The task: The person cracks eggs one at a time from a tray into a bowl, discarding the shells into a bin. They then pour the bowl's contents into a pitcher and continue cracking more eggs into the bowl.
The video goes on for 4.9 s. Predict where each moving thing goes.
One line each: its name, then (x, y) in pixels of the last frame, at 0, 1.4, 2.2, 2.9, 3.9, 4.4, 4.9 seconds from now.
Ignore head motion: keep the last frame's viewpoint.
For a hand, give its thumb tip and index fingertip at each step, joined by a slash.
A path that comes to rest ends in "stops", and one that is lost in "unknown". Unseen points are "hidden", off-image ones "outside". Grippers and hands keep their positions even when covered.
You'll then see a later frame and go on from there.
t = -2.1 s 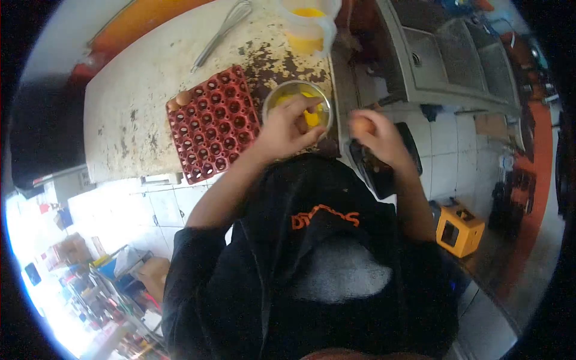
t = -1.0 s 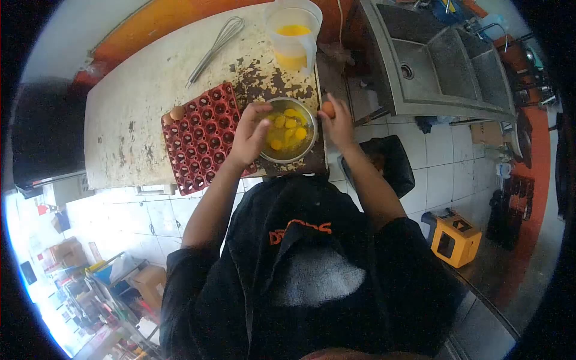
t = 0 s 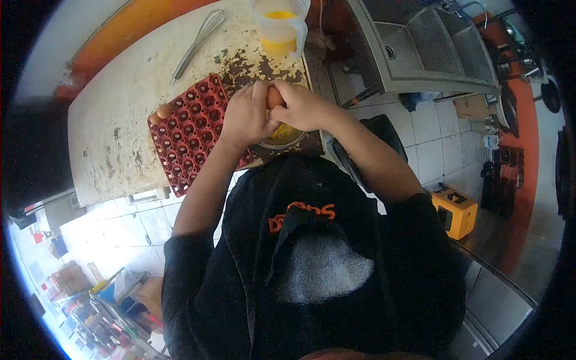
brown egg: (275, 97) (267, 99) (268, 96) (314, 95) (221, 119) (221, 116) (224, 111)
left hand: (278, 110)/(272, 85) (272, 112)/(267, 92) (275, 110)/(268, 87) (317, 110)/(317, 91) (219, 123)/(216, 112) (220, 119)/(216, 108) (225, 111)/(221, 104)
right hand: (272, 111)/(271, 90) (266, 112)/(271, 100) (265, 103)/(273, 98) (315, 100)/(312, 93) (307, 139)/(298, 129) (322, 135)/(320, 130) (392, 157)/(395, 150)

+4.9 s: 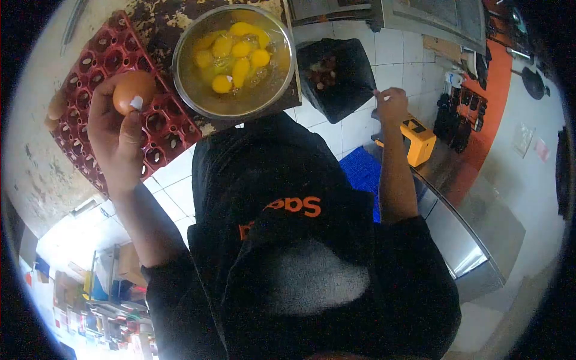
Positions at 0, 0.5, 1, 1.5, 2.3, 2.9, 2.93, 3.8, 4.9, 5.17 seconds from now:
brown egg: (134, 93) (130, 107) (125, 117) (139, 112) (257, 69) (227, 37) (227, 37) (262, 53) hidden hidden
brown egg: (57, 106) (57, 106) (57, 106) (57, 106) (57, 106) (57, 106) (57, 106) (57, 106) (44, 105) (65, 140)
left hand: (135, 100)/(127, 75) (129, 120)/(120, 91) (125, 131)/(115, 100) (140, 123)/(129, 91) (257, 91)/(242, 51) (247, 54)/(229, 12) (247, 55)/(229, 12) (234, 89)/(246, 23) (57, 105)/(41, 96) (83, 190)/(60, 104)
right hand: (375, 100)/(378, 92) (259, 79)/(258, 68) (234, 79)/(235, 75) (390, 98)/(391, 86) (267, 88)/(236, 35) (232, 50)/(208, 5) (232, 51)/(208, 6) (272, 97)/(252, 6) (391, 117)/(406, 103) (371, 130)/(371, 101)

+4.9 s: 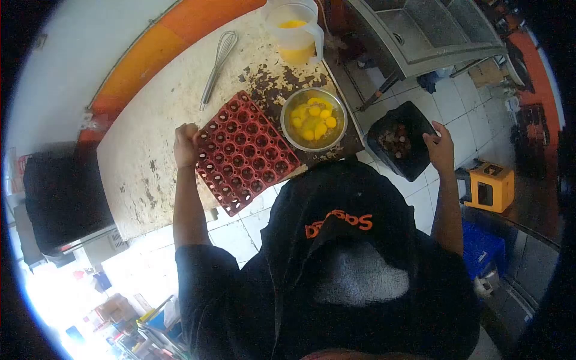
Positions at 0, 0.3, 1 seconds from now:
brown egg: (191, 130) (240, 115) (371, 106)
left hand: (201, 134)/(188, 125) (245, 127)/(235, 107) (314, 190)/(318, 170)
right hand: (425, 135)/(433, 122) (383, 126)/(379, 112) (367, 111)/(363, 102)

